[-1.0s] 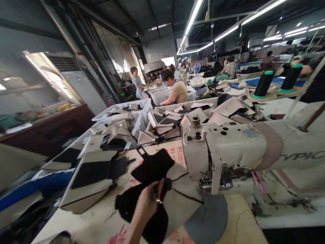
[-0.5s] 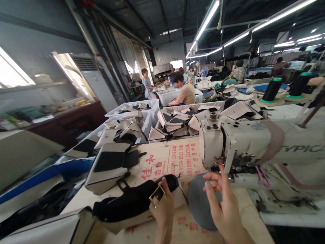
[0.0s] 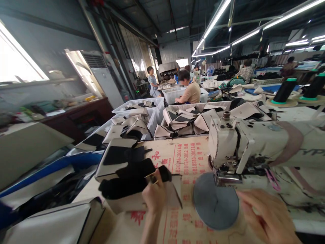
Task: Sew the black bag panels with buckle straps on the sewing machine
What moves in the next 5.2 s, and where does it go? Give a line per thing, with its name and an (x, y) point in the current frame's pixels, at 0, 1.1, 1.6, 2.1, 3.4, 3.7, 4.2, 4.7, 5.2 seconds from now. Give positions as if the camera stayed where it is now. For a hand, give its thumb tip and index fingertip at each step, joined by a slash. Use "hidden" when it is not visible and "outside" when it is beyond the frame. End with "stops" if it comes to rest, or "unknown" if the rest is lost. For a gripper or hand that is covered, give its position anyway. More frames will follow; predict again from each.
black and beige bag panel with buckle strap: (136, 188) (171, 199) (167, 235) (223, 243) outside outside (228, 241) outside outside
left hand: (158, 176)/(157, 178) (182, 203)/(184, 213) unknown
right hand: (238, 206)/(233, 193) (176, 214)/(167, 200) (159, 209)/(171, 200) outside (237, 212)/(224, 195) (236, 211)/(227, 200) (237, 215)/(228, 213) (237, 215)/(233, 215) (238, 212)/(228, 207)

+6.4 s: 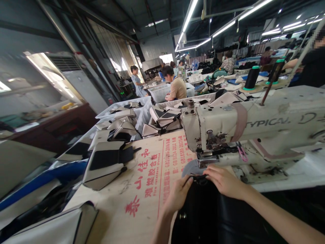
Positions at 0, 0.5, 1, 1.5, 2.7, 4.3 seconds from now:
black and beige bag panel with buckle strap: (206, 216) (192, 194) (179, 186) (170, 191) (168, 188) (172, 192)
left hand: (193, 179)/(199, 179) (193, 155)/(193, 158) unknown
right hand: (208, 177)/(203, 178) (201, 166)/(195, 166) (198, 161)/(195, 162) (199, 165)/(196, 164) (199, 162)/(197, 162) unknown

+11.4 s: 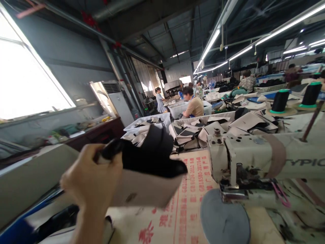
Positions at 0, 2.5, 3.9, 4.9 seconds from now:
black and beige bag panel with buckle strap: (63, 237) outside outside outside

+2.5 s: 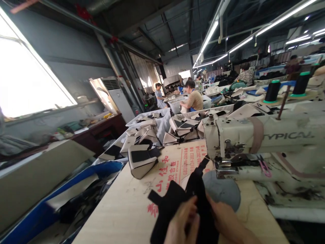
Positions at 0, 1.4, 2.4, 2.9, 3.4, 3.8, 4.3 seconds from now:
black and beige bag panel with buckle strap: (183, 213) (226, 207) (218, 200) (210, 193) (204, 189) (203, 192) (201, 195)
right hand: (214, 214)/(203, 191) (239, 192)/(230, 183) (218, 188)/(220, 189) (219, 188)/(223, 189) (222, 181)/(223, 186) (221, 179)/(220, 176) (219, 175)/(217, 176)

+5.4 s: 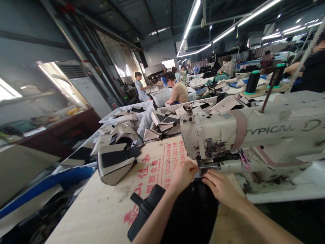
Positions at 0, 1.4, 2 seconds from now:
black and beige bag panel with buckle strap: (183, 213) (178, 201) (172, 185)
left hand: (197, 169)/(199, 172) (192, 171)/(185, 177) unknown
right hand: (204, 180)/(202, 182) (201, 176)/(194, 180) (201, 167)/(195, 170)

